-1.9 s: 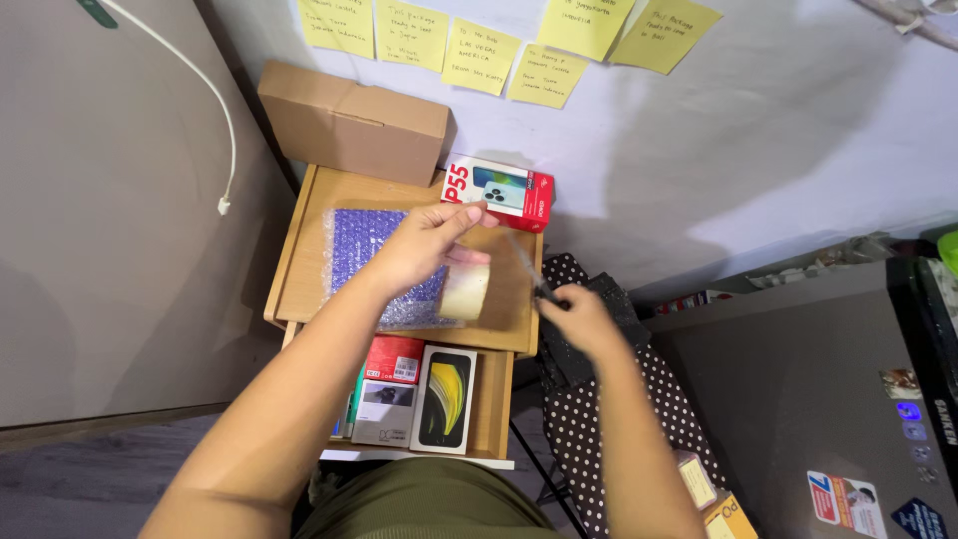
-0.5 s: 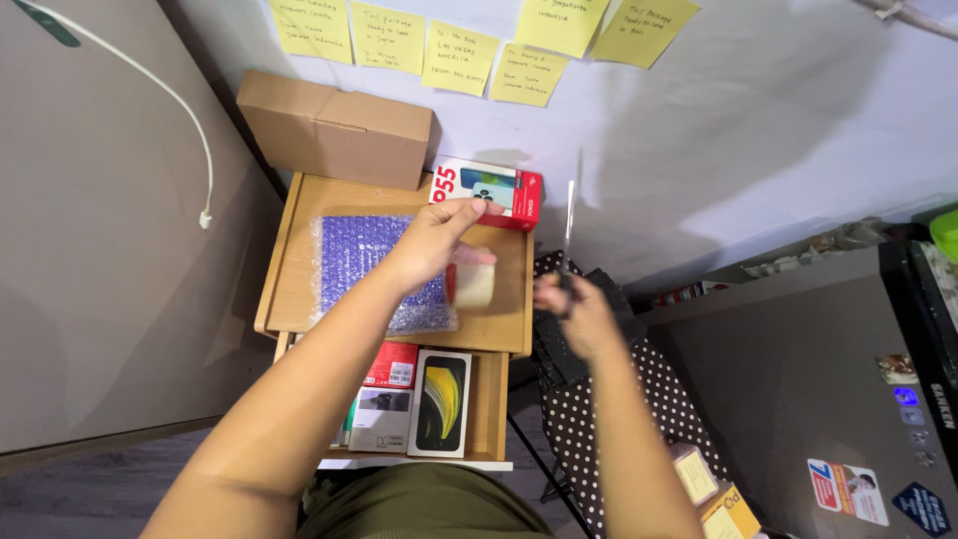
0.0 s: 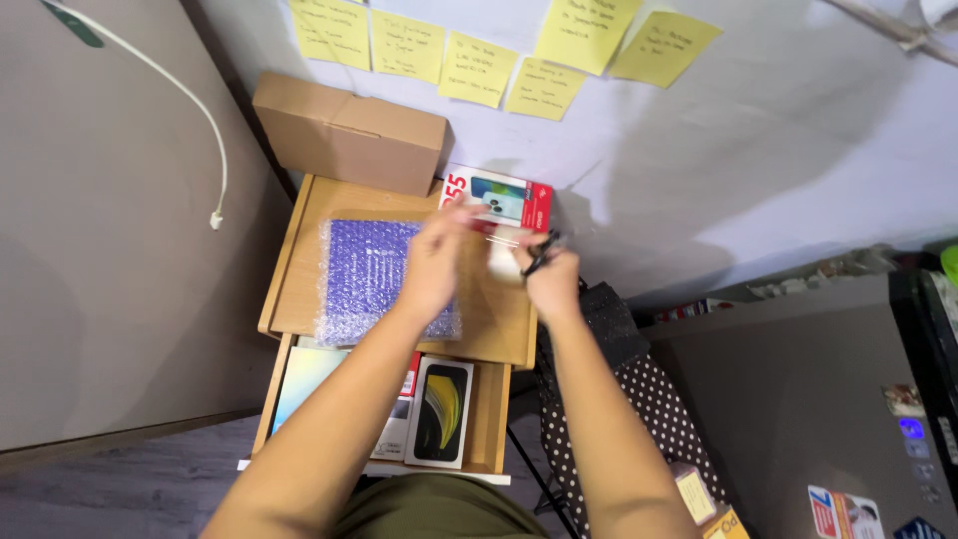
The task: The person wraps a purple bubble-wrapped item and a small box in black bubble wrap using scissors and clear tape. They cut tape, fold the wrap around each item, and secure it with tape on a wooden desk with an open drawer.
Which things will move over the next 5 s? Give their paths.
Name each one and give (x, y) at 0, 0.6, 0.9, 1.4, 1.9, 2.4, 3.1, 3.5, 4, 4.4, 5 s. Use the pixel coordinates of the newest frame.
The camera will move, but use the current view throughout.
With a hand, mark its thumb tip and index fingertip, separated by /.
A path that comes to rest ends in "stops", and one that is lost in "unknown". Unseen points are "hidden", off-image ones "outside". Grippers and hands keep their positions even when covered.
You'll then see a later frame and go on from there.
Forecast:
roll of clear tape: (507, 255) (524, 178) (513, 199) stops
black-handled scissors: (548, 244) (488, 180) (495, 271) (483, 339) (405, 394) (384, 396) (374, 397) (380, 397) (403, 425) (480, 312) (421, 313)
strip of clear tape: hidden (416, 270) (447, 278) (417, 303) (411, 292) (400, 294) (397, 296) (393, 303) (393, 287) (376, 291) (390, 330)
left hand: (464, 215)/(480, 207) (410, 277)/(420, 261) (429, 296)/(438, 277) (416, 303)/(420, 296) (388, 285)/(398, 283) (390, 291)/(400, 289) (385, 295)/(387, 297) (381, 299)/(378, 301) (360, 285)/(357, 290) (347, 289)/(345, 294) (371, 336)/(378, 338)
right hand: (516, 244)/(514, 247) (500, 198)/(508, 170) (462, 281)/(458, 280) (464, 322)/(469, 319) (420, 388)/(425, 405) (405, 377)/(435, 409) (398, 386)/(421, 417) (403, 394)/(437, 430) (416, 413)/(448, 435) (491, 326)/(514, 325) (404, 330)/(402, 323)

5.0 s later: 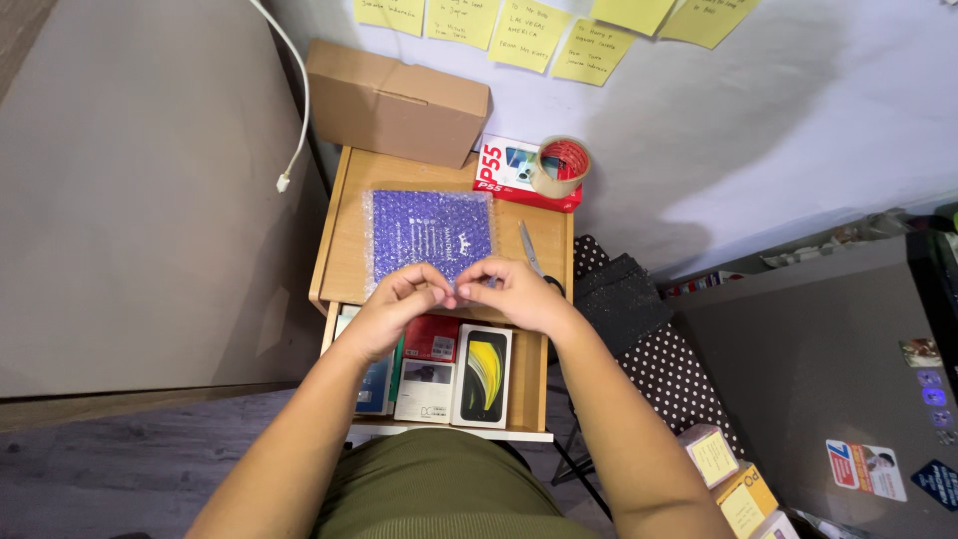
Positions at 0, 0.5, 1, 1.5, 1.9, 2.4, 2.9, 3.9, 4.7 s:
left hand: (439, 293)/(445, 295) (446, 297)/(463, 287) (430, 296)/(416, 255) (423, 304)/(422, 290) (413, 295)/(419, 284) (418, 282)/(413, 279) (454, 311)/(461, 283) (471, 322)/(486, 276) (473, 328)/(481, 277)
right hand: (465, 290)/(460, 285) (469, 283)/(482, 225) (496, 268)/(533, 217) (467, 302)/(461, 240) (471, 294)/(470, 242) (471, 282)/(490, 217) (466, 285)/(478, 197) (483, 269)/(512, 219) (470, 279)/(518, 219)

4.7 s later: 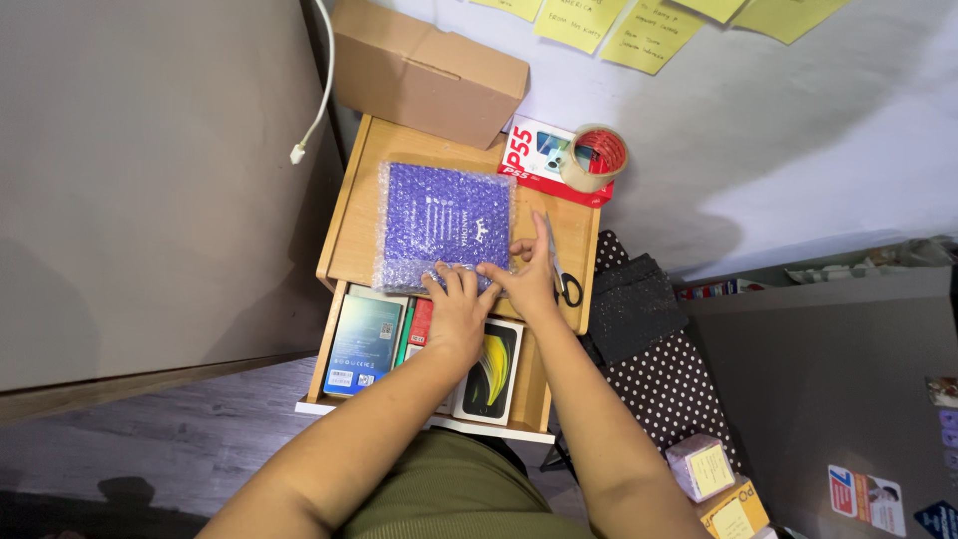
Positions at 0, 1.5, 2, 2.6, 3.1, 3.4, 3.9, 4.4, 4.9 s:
left hand: (479, 322)/(493, 270) (417, 334)/(429, 269) (416, 329)/(430, 274) (415, 333)/(430, 266) (399, 266)/(359, 228) (397, 261)/(390, 265) (410, 278)/(404, 280) (439, 309)/(438, 313) (396, 228)/(364, 213)
right hand: (482, 270)/(540, 213) (414, 261)/(424, 253) (413, 257)/(426, 253) (407, 248)/(444, 227) (512, 261)/(535, 257) (509, 272)/(516, 274) (501, 275)/(519, 273) (481, 279)/(483, 281) (483, 278)/(480, 275)

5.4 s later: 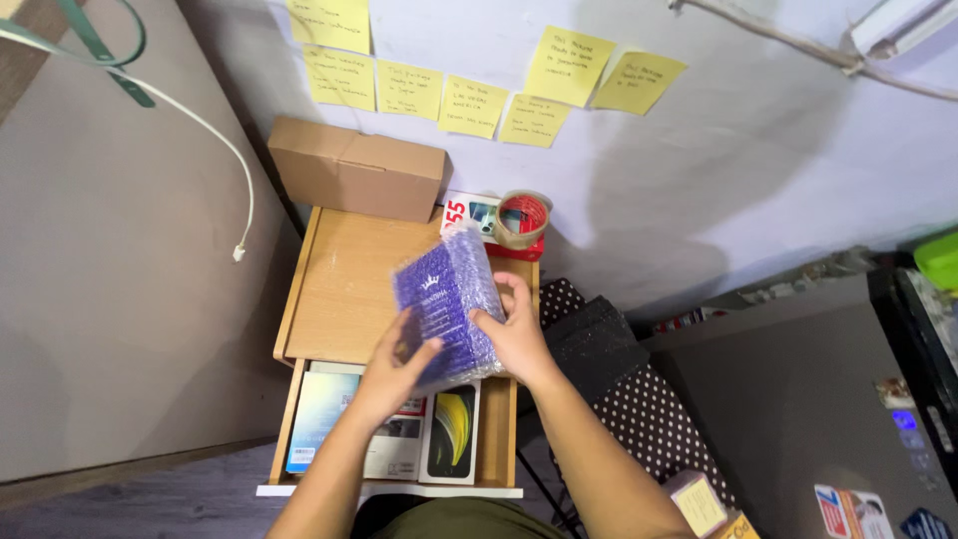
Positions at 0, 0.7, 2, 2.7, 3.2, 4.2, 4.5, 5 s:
purple bubble-wrapped package: (451, 310) (412, 310) (464, 315) (552, 353) (658, 469) outside outside outside
left hand: (435, 342)/(410, 309) (370, 312)/(383, 295) (414, 296)/(432, 309) (499, 367)/(498, 354) (612, 482)/(614, 479) (655, 508)/(647, 495) (603, 445)/(602, 434) (437, 366)/(439, 354)
right hand: (473, 315)/(494, 278) (452, 313)/(458, 292) (513, 315)/(508, 303) (591, 410)/(578, 398) outside/(688, 530) outside (670, 476)/(693, 468) (512, 377)/(521, 362)

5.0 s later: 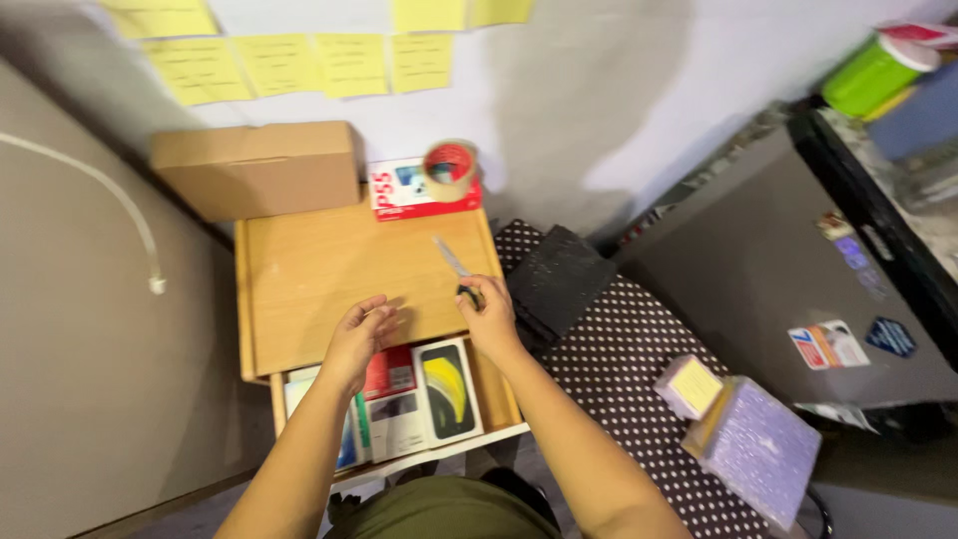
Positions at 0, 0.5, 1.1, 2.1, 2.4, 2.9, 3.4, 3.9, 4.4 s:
yellow sticky note: (352, 64) (352, 64) (386, 82) (629, 365) (730, 441) (751, 456) (756, 449) (762, 445) (774, 461)
left hand: (383, 310)/(385, 301) (357, 268)/(360, 254) (338, 267)/(342, 249) (647, 358)/(647, 361) (731, 437)/(730, 438) (745, 438)/(739, 436) (748, 455)/(760, 434) (740, 452)/(758, 423) (691, 426)/(696, 374)
right hand: (459, 299)/(464, 283) (415, 227)/(420, 213) (390, 92)/(389, 92) (662, 374)/(654, 372) (758, 454)/(746, 451) (775, 468)/(765, 470) (764, 459)/(755, 465) (753, 453)/(782, 443) (738, 429)/(773, 420)

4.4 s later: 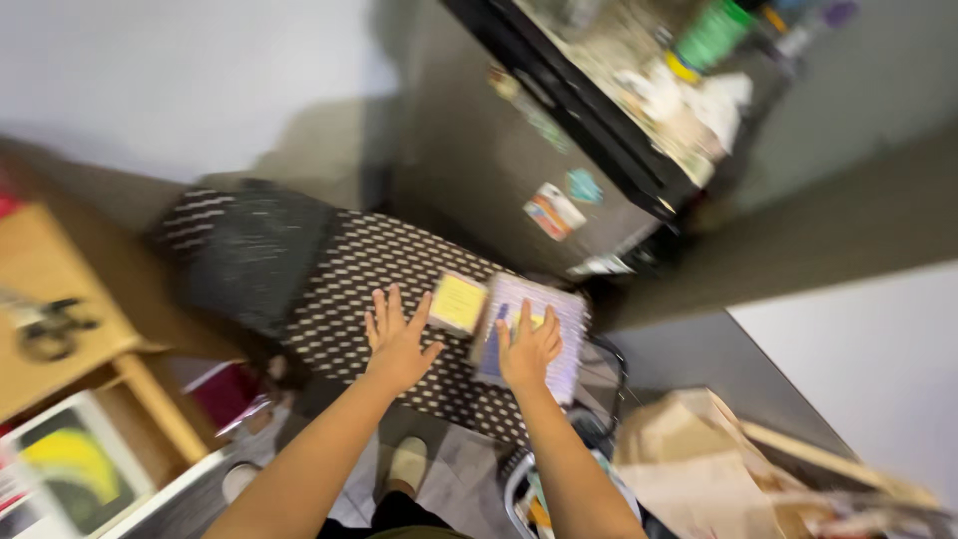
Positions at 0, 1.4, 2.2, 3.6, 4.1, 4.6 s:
black-handled scissors: (37, 319) (37, 319) (37, 319) (9, 345) outside outside
left hand: (440, 347)/(427, 294) outside outside outside outside outside
right hand: (498, 325)/(526, 302) outside outside (40, 378)/(74, 355) (14, 375)/(46, 353) (26, 375)/(61, 350)

